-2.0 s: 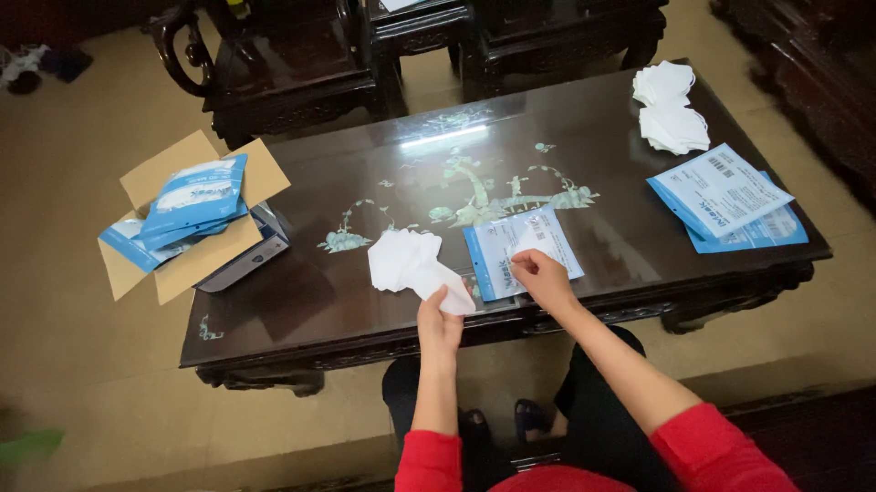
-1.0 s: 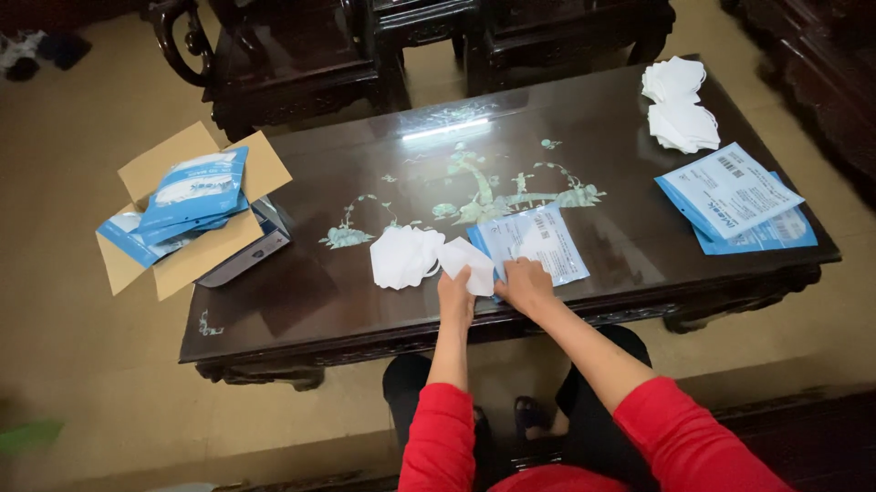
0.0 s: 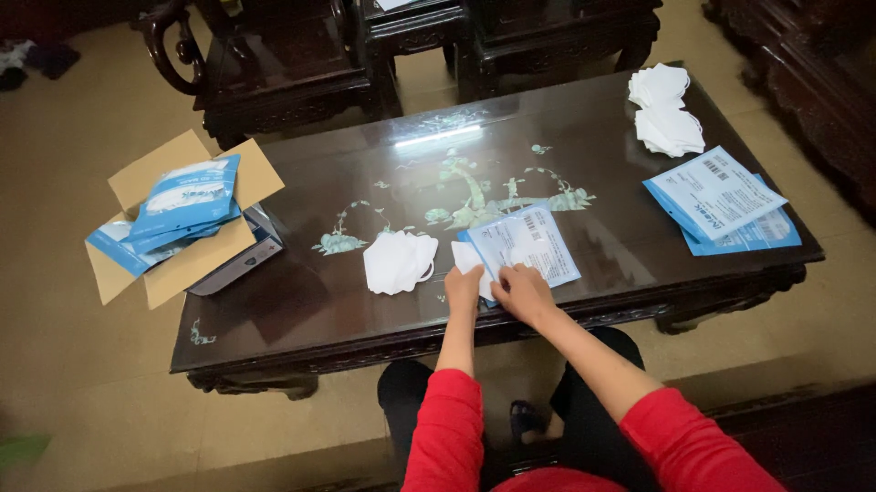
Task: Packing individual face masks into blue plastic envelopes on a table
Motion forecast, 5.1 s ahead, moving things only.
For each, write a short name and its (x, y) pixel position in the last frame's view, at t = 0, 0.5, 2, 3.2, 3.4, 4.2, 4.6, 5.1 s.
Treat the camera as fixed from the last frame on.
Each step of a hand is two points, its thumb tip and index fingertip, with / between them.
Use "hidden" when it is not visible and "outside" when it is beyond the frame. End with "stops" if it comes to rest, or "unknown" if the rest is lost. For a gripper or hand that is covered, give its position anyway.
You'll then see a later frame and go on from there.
white folded face mask: hidden hidden hidden (401, 256) (408, 258) (402, 245) (487, 270) (471, 296)
left hand: (483, 264)/(467, 264) (494, 263)/(470, 258) (487, 265)/(458, 245) (405, 268)/(386, 258) (403, 269)/(391, 259) (392, 256)/(391, 251) (473, 277)/(478, 264) (470, 291)/(471, 282)
right hand: (490, 284)/(504, 287) (525, 284)/(520, 270) (557, 276)/(562, 251) (527, 296)/(525, 271) (526, 295)/(525, 270) (524, 291)/(528, 271) (502, 260)/(504, 232) (492, 299)/(493, 273)

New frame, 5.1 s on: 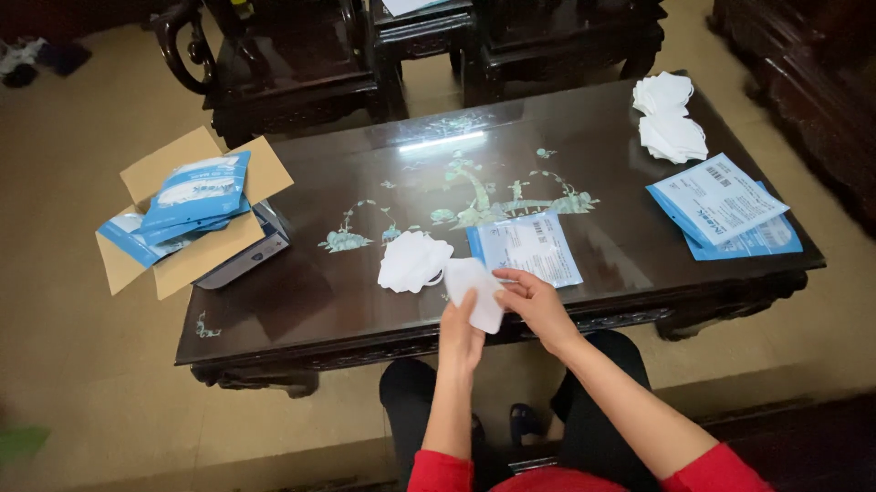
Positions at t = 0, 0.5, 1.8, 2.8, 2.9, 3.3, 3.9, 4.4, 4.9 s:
blue plastic envelope: (524, 253) (524, 255) (522, 252) (516, 251) (518, 251) (505, 254) stops
white folded face mask: (475, 292) (454, 276) (472, 268) (479, 258) (480, 257) hidden hidden hidden hidden
left hand: (473, 288)/(475, 279) (451, 266)/(444, 263) (470, 266)/(453, 263) (499, 254)/(476, 258) (495, 259)/(474, 260) (491, 264)/(478, 254) (501, 263)/(480, 250) (493, 263)/(469, 249) (481, 268)/(457, 247)
right hand: (495, 295)/(497, 271) (485, 288)/(504, 284) (494, 279)/(500, 279) (494, 292)/(500, 293) (498, 289)/(499, 287) (548, 282)/(549, 263) stops

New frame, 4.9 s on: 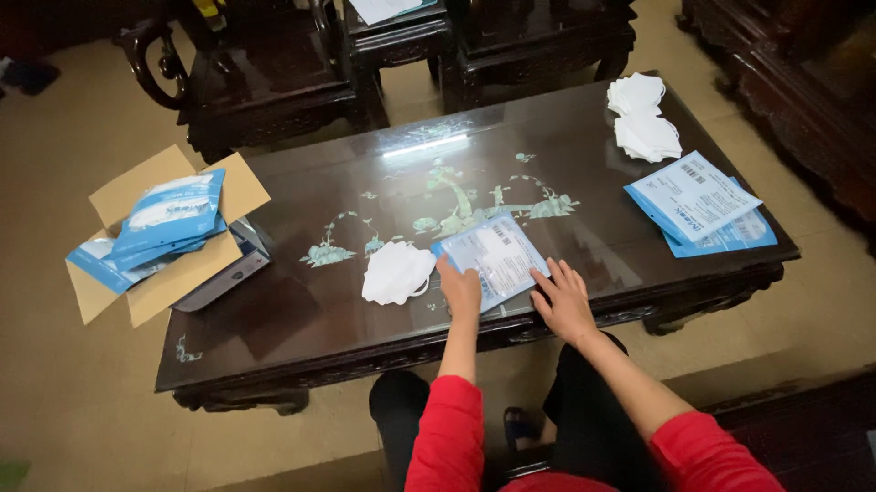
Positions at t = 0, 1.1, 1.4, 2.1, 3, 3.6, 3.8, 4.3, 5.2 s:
blue plastic envelope: (491, 261) (503, 264) (503, 264) (503, 264) (503, 264) (503, 264) (503, 264) (506, 258) (508, 254)
white folded face mask: hidden hidden (400, 270) (395, 272) (426, 291) (473, 313) (467, 329) (451, 284) (461, 276)
left hand: (467, 277)/(442, 257) (402, 264)/(401, 245) (396, 279)/(371, 276) (388, 282)/(363, 276) (428, 294)/(411, 282) (464, 304)/(474, 298) (467, 322)/(464, 315) (451, 273)/(440, 269) (463, 274)/(451, 269)
right hand: (532, 294)/(531, 272) (507, 308)/(504, 281) (507, 309)/(503, 282) (511, 308)/(512, 280) (504, 297)/(504, 266) (484, 310)/(482, 299) (479, 326)/(477, 311) (478, 297)/(492, 283) (485, 283)/(496, 284)

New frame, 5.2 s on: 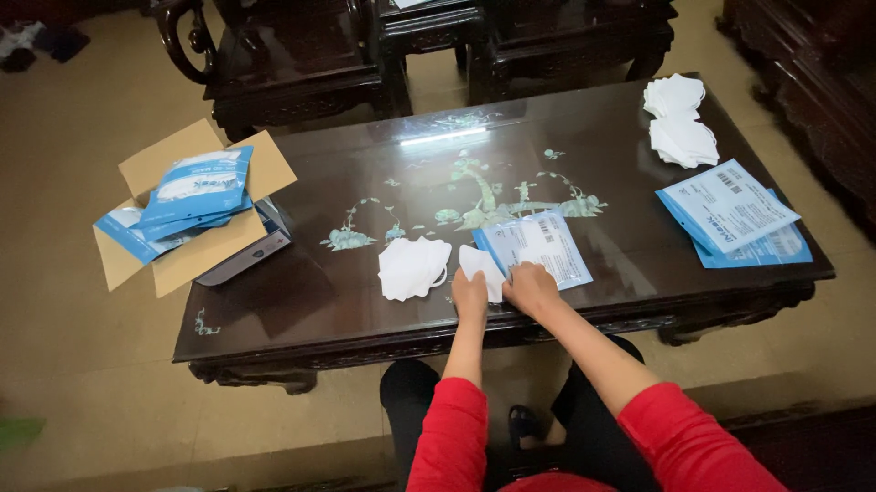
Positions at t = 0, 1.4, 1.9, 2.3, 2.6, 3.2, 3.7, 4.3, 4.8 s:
blue plastic envelope: (532, 254) (532, 255) (530, 259) (519, 262) stops
left hand: (483, 271)/(471, 265) (489, 267)/(475, 256) (503, 268)/(482, 258) (503, 271)/(478, 260) (510, 265)/(477, 257) (488, 282)/(460, 253) (531, 289)/(531, 265) (417, 267)/(392, 251) (382, 262)/(380, 264)
right hand: (506, 281)/(517, 283) (505, 291)/(515, 294) (537, 286)/(532, 269) (559, 289)/(558, 268) (558, 291)/(550, 271) (556, 290)/(548, 271) (544, 297)/(534, 268) (532, 307)/(515, 279) (532, 307)/(516, 278)

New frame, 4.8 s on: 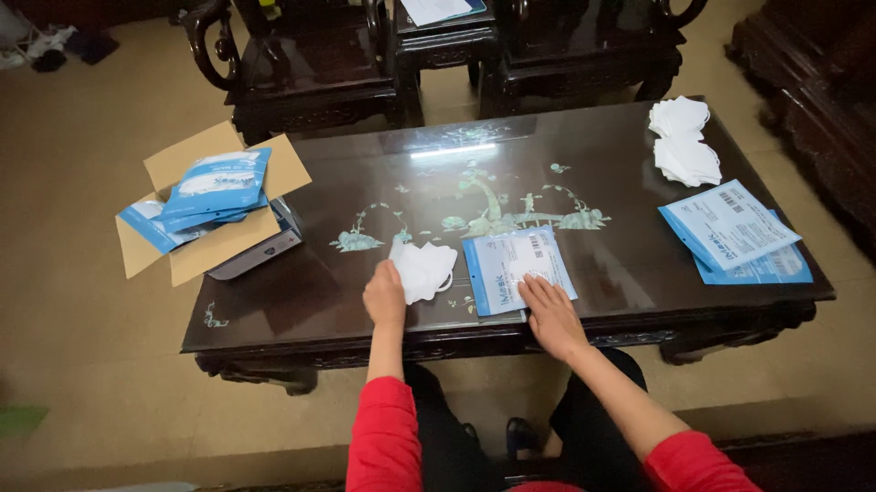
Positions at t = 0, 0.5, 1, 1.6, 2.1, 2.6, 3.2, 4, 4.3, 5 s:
white folded face mask: (418, 268) (434, 253) (498, 285) (503, 291) (502, 336) (435, 281) (461, 275) (469, 272) (474, 266) hidden
left hand: (390, 264)/(387, 266) (421, 262)/(409, 250) (487, 286)/(478, 277) (471, 275)/(480, 267) (511, 341)/(509, 312) (442, 280)/(434, 272) (471, 275)/(456, 275) (469, 276)/(463, 275) (479, 276)/(475, 284) (489, 272)/(460, 262)
right hand: (533, 314)/(519, 286) (534, 311)/(519, 285) (506, 294)/(500, 282) (524, 303)/(503, 284) (517, 320)/(502, 319) (493, 297)/(499, 289) (487, 293)/(503, 287) (493, 288)/(498, 290) (489, 293)/(496, 295) (548, 294)/(550, 277)

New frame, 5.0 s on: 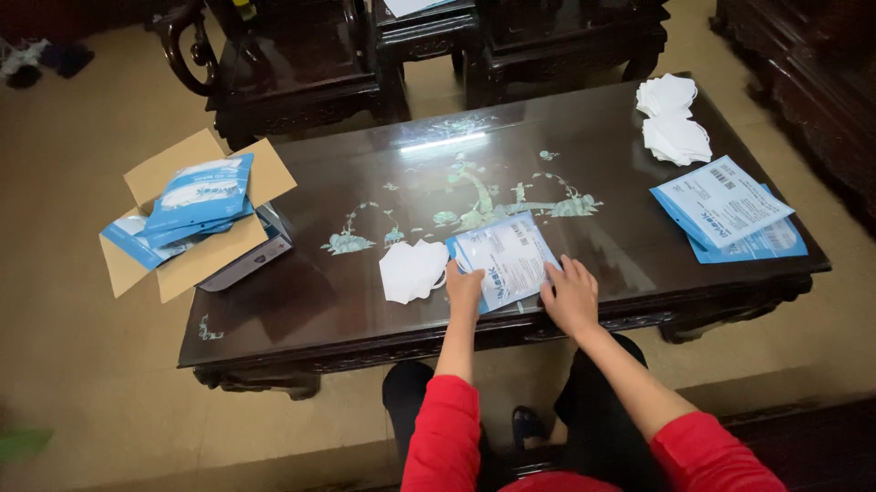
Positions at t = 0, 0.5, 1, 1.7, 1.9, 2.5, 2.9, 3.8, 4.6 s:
blue plastic envelope: (504, 261) (504, 262) (504, 262) (516, 257) stops
white folded face mask: (412, 271) (412, 271) (412, 271) (412, 271) (412, 271) (413, 267) (397, 262) (500, 283) (506, 309)
left hand: (486, 267)/(456, 258) (494, 273)/(467, 266) (490, 268)/(467, 263) (525, 296)/(523, 271) (522, 295)/(522, 270) (413, 278)/(399, 272) (382, 280)/(371, 262) (485, 293)/(466, 268) (486, 284)/(504, 278)
right hand: (546, 286)/(548, 268) (540, 289)/(541, 268) (541, 289)/(541, 266) (543, 291)/(556, 268) (537, 299)/(527, 267) (547, 305)/(522, 273) (547, 304)/(523, 273) (511, 305)/(513, 262) (515, 306)/(508, 291)

